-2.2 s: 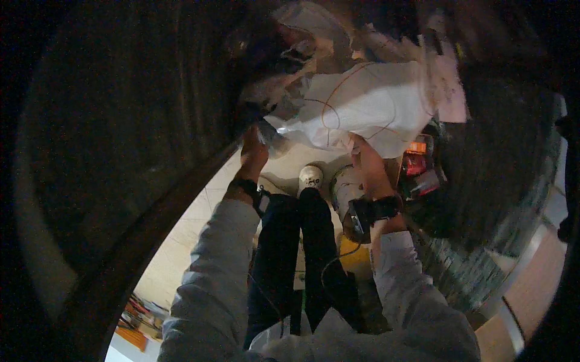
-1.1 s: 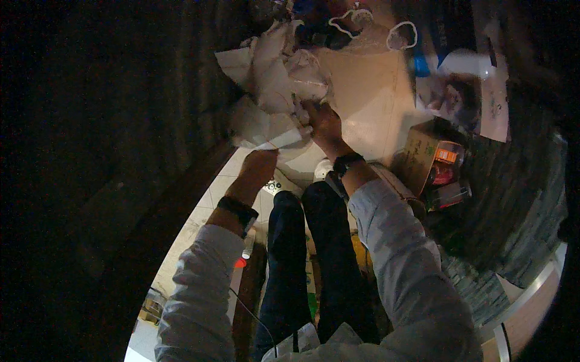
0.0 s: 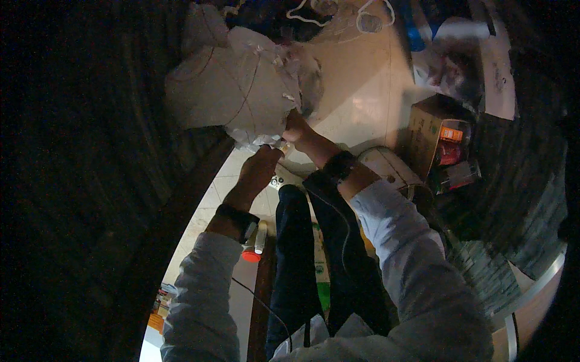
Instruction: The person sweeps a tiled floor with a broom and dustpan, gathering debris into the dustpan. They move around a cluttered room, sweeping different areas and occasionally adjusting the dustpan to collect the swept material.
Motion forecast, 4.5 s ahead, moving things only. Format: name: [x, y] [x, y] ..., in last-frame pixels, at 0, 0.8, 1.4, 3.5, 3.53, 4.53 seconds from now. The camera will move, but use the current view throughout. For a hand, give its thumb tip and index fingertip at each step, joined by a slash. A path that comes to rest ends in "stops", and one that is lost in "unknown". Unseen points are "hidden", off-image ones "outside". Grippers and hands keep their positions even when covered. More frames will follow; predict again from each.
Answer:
large crumpled white paper: [237, 86] [245, 81] [265, 99] [294, 139] [292, 140] [250, 104]
clear plastic bag: [258, 140] [251, 153] [262, 149] [287, 146] [285, 146] [264, 121]
left hand: [272, 162]/[281, 154] [297, 162]/[295, 154] [309, 161]/[312, 142] [281, 136]/[289, 124] [282, 134]/[286, 125] [241, 110]/[239, 102]
right hand: [268, 125]/[266, 106] [255, 134]/[258, 115] [273, 132]/[276, 122] [285, 89]/[284, 73] [277, 89]/[276, 73] [236, 75]/[236, 73]

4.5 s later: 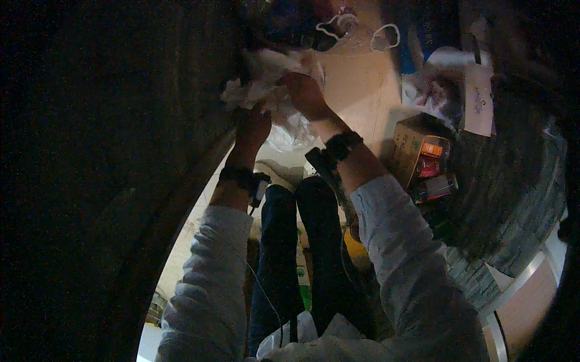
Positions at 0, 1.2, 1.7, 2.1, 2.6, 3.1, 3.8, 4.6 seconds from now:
white square foam frame: hidden [105, 210] [105, 210] [105, 210] [105, 210] [104, 205] [97, 223] [102, 219]
left hand: [268, 117]/[265, 108] [147, 331]/[142, 324] [128, 328]/[126, 322] [101, 317]/[100, 313] [92, 282]/[92, 278] [107, 243]/[108, 240] [97, 239]/[91, 238] [100, 217]/[94, 207]
right hand: [284, 82]/[280, 80] [122, 306]/[122, 299] [88, 291]/[90, 289] [72, 271]/[74, 269] [79, 250]/[81, 248] [116, 218]/[115, 215] [100, 223]/[99, 218] [113, 234]/[109, 224]

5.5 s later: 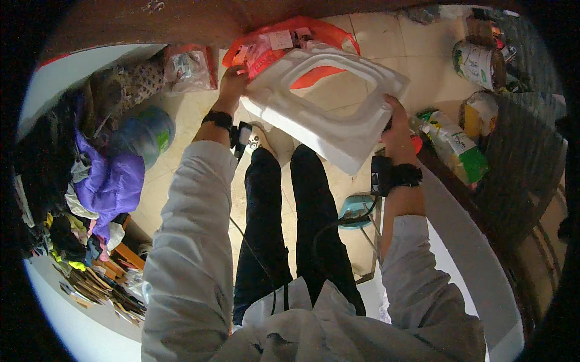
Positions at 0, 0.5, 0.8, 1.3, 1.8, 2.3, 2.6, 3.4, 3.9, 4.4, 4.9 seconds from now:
white square foam frame: [326, 101] [326, 87] [312, 73] [329, 70] [296, 36] [268, 28] [261, 28] [260, 17] [267, 8] [260, 2] outside
red plastic bag: [288, 49] [280, 46] [284, 45] [273, 53] [263, 53] [278, 43] [281, 52] [276, 29] [277, 24] [273, 20] [278, 13]
left hand: [247, 76]/[248, 69] [241, 85]/[233, 72] [245, 88]/[238, 80] [260, 93]/[260, 92] [238, 97]/[243, 95] [234, 67]/[229, 60] [207, 58]/[206, 55] [204, 59]/[200, 52] [220, 42]/[217, 33] [218, 36]/[204, 20] [220, 8]/[220, 2]
right hand: [383, 95]/[380, 91] [364, 97]/[375, 83] [340, 73]/[346, 78] [340, 55]/[371, 63] [282, 30]/[319, 37] [270, 10]/[299, 13] [331, 6]/[328, 10] outside outside outside [359, 26]/[343, 20]

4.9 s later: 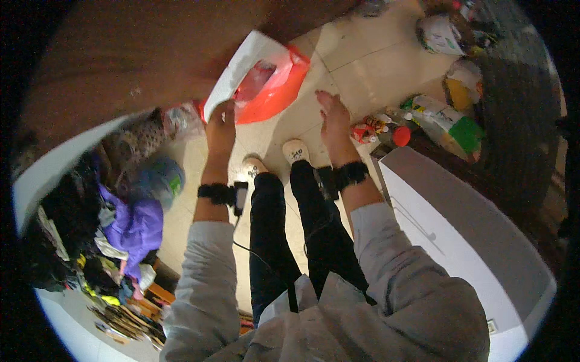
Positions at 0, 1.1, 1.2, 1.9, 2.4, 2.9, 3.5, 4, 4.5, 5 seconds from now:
left hand: [231, 107]/[229, 100] [368, 287]/[371, 281] [361, 307]/[365, 301] [326, 355]/[327, 352] [359, 337]/[359, 335] [390, 327]/[390, 325] [411, 312]/[411, 310] [406, 288]/[405, 285] [395, 268]/[395, 266] [397, 276]/[396, 274]
right hand: [332, 93]/[320, 88] [326, 319]/[329, 313] [313, 329]/[316, 323] [268, 353]/[270, 350] [303, 349]/[304, 346] [351, 341]/[351, 338] [382, 327]/[381, 323] [383, 300]/[381, 297] [381, 280]/[380, 278] [377, 288]/[378, 288]

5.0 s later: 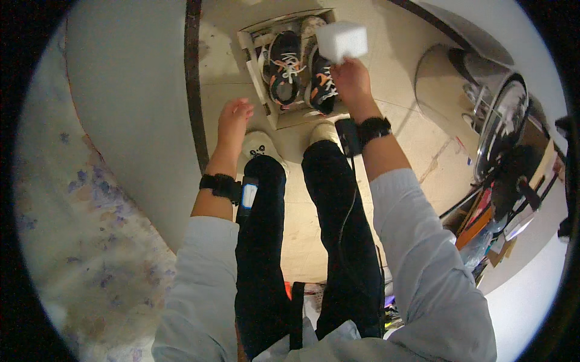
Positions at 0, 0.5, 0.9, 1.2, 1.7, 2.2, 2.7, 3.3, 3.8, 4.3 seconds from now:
small white foam block: [342, 41] [430, 233] [424, 338] [372, 344] [322, 347] [303, 340] [285, 335] [282, 318] [282, 318] hidden
left hand: [245, 105]/[247, 100] [365, 172]/[353, 145] [443, 335]/[450, 318] [419, 343]/[424, 334] [367, 350]/[368, 347] [346, 344]/[345, 341] [310, 338]/[310, 336] [292, 322]/[291, 320] [281, 334]/[278, 333] [303, 349]/[300, 346]
right hand: [348, 58]/[346, 57] [431, 226]/[425, 226] [414, 334]/[411, 332] [365, 342]/[364, 340] [318, 347]/[318, 346] [299, 340]/[299, 339] [283, 334]/[283, 332] [281, 309]/[279, 305] [283, 332]/[284, 329] [340, 340]/[336, 335]

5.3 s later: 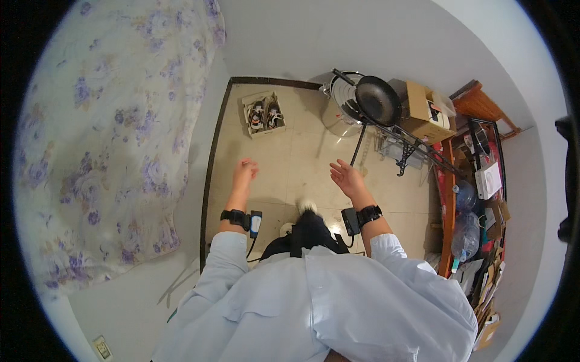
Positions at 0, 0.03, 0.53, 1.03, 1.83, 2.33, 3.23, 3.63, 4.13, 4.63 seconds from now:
cardboard shoebox with sneakers: [264, 114] [264, 114] [264, 114] [264, 114] [262, 123] [270, 101] [278, 154] [274, 128] [279, 117] [287, 92]
left hand: [252, 163]/[250, 159] [250, 159]/[248, 156] [235, 123]/[232, 126] [246, 137]/[242, 140] [250, 146]/[247, 144] [242, 129]/[239, 125] [240, 133]/[253, 132] [258, 101]/[274, 106] [287, 102]/[300, 113] [306, 104]/[313, 117]
right hand: [343, 164]/[337, 160] [340, 160]/[335, 157] [284, 129]/[281, 132] [264, 139]/[266, 144] [268, 147]/[271, 148] [267, 135]/[269, 136] [242, 168]/[246, 168] [246, 133]/[250, 137] [263, 125]/[265, 128] [277, 117]/[277, 121]

